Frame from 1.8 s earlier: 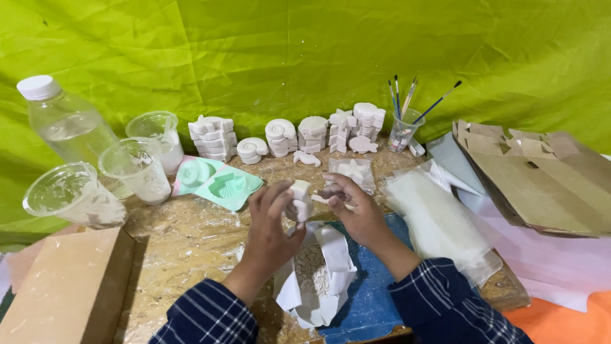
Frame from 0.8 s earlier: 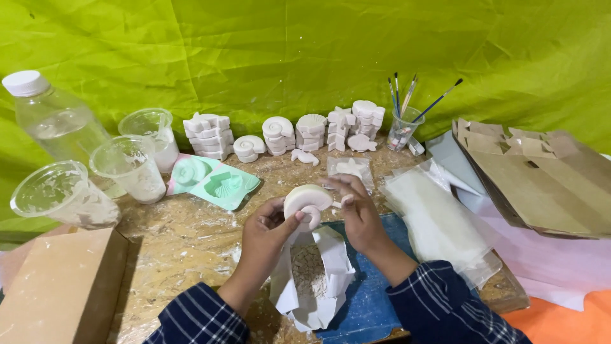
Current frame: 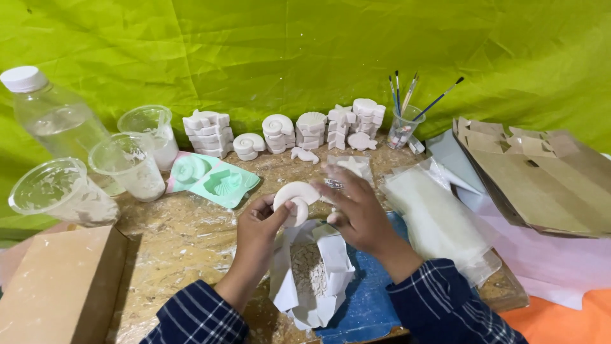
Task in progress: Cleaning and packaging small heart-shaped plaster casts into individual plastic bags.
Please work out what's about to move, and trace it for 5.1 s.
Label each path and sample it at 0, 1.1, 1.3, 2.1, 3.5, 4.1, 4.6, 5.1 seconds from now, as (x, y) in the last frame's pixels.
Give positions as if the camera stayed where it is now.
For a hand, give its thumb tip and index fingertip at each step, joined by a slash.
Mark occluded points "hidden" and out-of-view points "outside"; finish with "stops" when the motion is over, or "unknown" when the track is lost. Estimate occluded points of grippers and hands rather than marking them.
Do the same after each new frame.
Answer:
white spiral shell plaster cast: (296, 201) (312, 217) (310, 217) (310, 217) (298, 206) (310, 200) (304, 202) (305, 196)
left hand: (296, 203)/(291, 199) (311, 231)/(286, 186) (311, 231)/(284, 184) (312, 228)/(282, 178) (298, 210)/(289, 188) (315, 217)/(288, 176) (302, 213)/(277, 177) (309, 214)/(298, 198)
right hand: (326, 222)/(312, 185) (339, 225)/(303, 198) (341, 211)/(314, 185) (326, 232)/(302, 201) (323, 216)/(306, 186) (327, 196)/(330, 167) (319, 201)/(319, 172) (316, 210)/(329, 169)

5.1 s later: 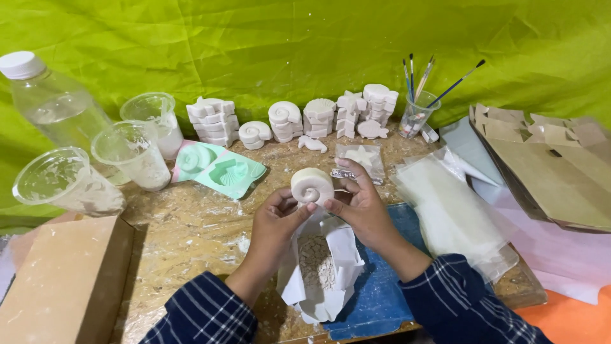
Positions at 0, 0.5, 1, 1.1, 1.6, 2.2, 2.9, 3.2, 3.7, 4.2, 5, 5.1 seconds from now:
white spiral shell plaster cast: (312, 188) (318, 197) (320, 204) (320, 205) (313, 211) (317, 209) (318, 206) (309, 189) (275, 186) (272, 186) (287, 182) (296, 185)
small flat wooden stick: hidden (347, 196) (346, 194) (327, 185) (326, 186) (325, 188) (338, 192) (343, 193) stops
clear plastic bag: (453, 210) (453, 210) (453, 210) (453, 210) (453, 210) (453, 210) (453, 210) (453, 210) (442, 213) (440, 212) (314, 262) (320, 260)
left hand: (316, 207)/(305, 189) (319, 213)/(307, 195) (320, 219)/(306, 199) (321, 219)/(307, 199) (324, 225)/(314, 204) (318, 223)/(291, 179) (318, 222)/(292, 178) (302, 199)/(292, 178) (274, 191)/(269, 183) (268, 185)/(251, 174) (287, 189)/(287, 201) (296, 193)/(299, 200)
right hand: (323, 203)/(338, 159) (365, 193)/(330, 169) (364, 208)/(338, 171) (362, 222)/(330, 187) (340, 235)/(315, 191) (346, 233)/(328, 186) (338, 236)/(317, 187) (352, 179)/(350, 164) (448, 214)/(446, 187) (457, 196)/(457, 194) (327, 164)/(327, 152) (329, 166)/(321, 163)

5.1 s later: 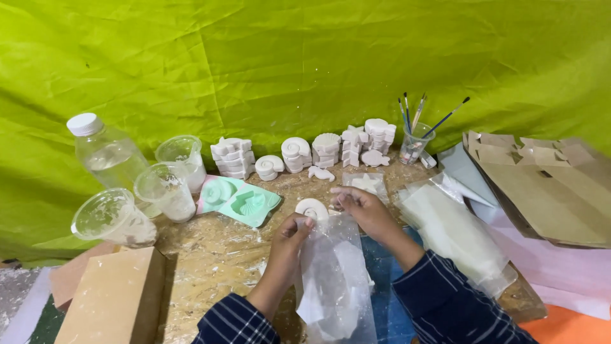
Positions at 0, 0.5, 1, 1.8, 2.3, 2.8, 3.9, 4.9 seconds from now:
white spiral shell plaster cast: (311, 212) (350, 186) (331, 240) (359, 194) (352, 223) (351, 207) (347, 197) (332, 226)
clear plastic bag: (336, 277) (328, 250) (320, 243) (299, 211) (321, 253) (334, 264) (342, 266) (332, 273)
left hand: (312, 219)/(315, 226) (284, 209)/(292, 217) (269, 210)/(260, 196) (283, 216)/(290, 224) (303, 218)/(295, 209) (317, 231)/(307, 201) (314, 228)/(314, 233) (314, 224)/(311, 227)
right hand: (339, 195)/(331, 191) (362, 185)/(355, 178) (339, 224)/(330, 223) (369, 184)/(346, 183) (361, 209)/(341, 214) (362, 196)/(349, 193) (361, 188)/(352, 189) (335, 216)/(332, 209)

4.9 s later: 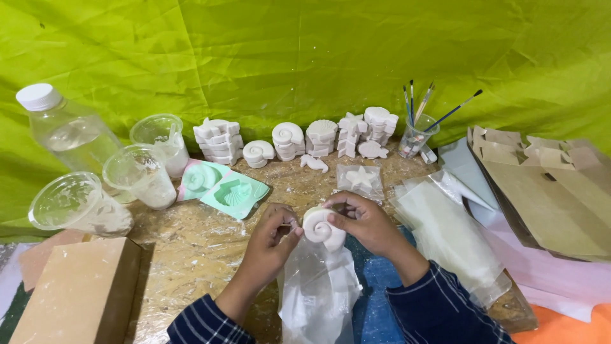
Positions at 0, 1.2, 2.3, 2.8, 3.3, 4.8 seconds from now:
clear plastic bag: (318, 290) (316, 287) (326, 286) (331, 282) (308, 279) (313, 277)
left hand: (303, 227)/(299, 229) (300, 218)/(302, 206) (287, 214)/(296, 211) (294, 222)/(300, 226) (291, 214)/(314, 217) (295, 221)/(294, 217)

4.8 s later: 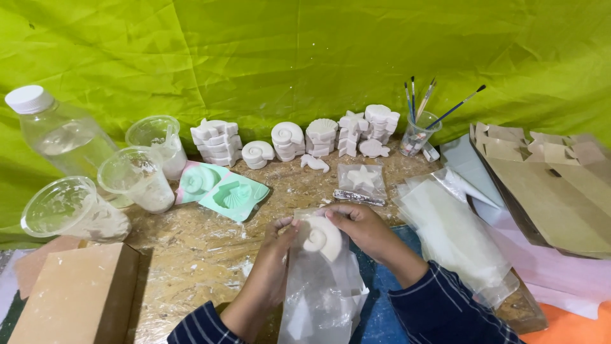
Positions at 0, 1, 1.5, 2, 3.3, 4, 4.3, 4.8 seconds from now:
white spiral shell plaster cast: (320, 238) (317, 254) (316, 249) (327, 234) (341, 236) (338, 256) (344, 258) (306, 213)
clear plastic bag: (316, 281) (308, 290) (308, 286) (321, 277) (338, 266) (339, 245) (345, 232) (287, 175)
left hand: (297, 223)/(296, 219) (295, 225)/(310, 224) (293, 225)/(304, 220) (329, 270)/(313, 212) (336, 284)/(339, 237) (324, 283)/(334, 234) (329, 299)/(345, 236) (309, 233)/(298, 206)
right hand: (327, 214)/(317, 214) (317, 231)/(311, 228) (322, 221)/(322, 225) (333, 206)/(332, 209) (345, 201)/(354, 207) (329, 174)/(339, 180) (337, 156)/(348, 159) (317, 177)/(341, 123)

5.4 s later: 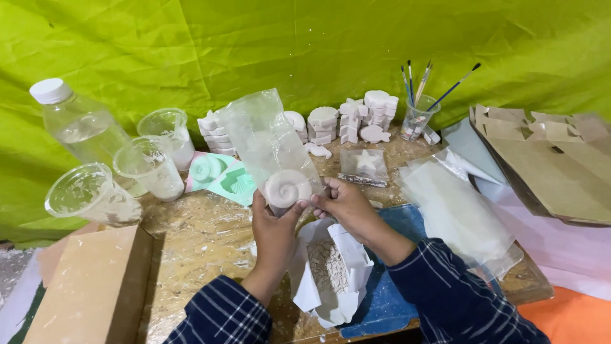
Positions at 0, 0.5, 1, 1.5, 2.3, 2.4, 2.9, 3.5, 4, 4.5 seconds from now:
white spiral shell plaster cast: (287, 189) (286, 192) (284, 195) (300, 195) (307, 221) (306, 222) (305, 224) (297, 190) (299, 193) (306, 197)
clear plastic bag: (272, 153) (260, 161) (263, 178) (275, 175) (298, 197) (298, 197) (298, 199) (277, 176) (276, 179) (281, 176)
left hand: (310, 201)/(274, 179) (308, 201)/(268, 180) (306, 202)/(266, 192) (285, 199)/(281, 182) (276, 191)/(292, 202) (276, 188)/(296, 200) (276, 191)/(287, 196) (309, 196)/(284, 186) (308, 198)/(286, 190) (279, 188)/(286, 199)
right hand: (309, 195)/(310, 190) (312, 198)/(315, 184) (304, 205)/(315, 180) (314, 191)/(313, 181) (311, 201)/(302, 197) (312, 202)/(304, 199) (302, 228)/(298, 209) (326, 183)/(330, 163) (314, 198)/(314, 174) (318, 188)/(316, 172)

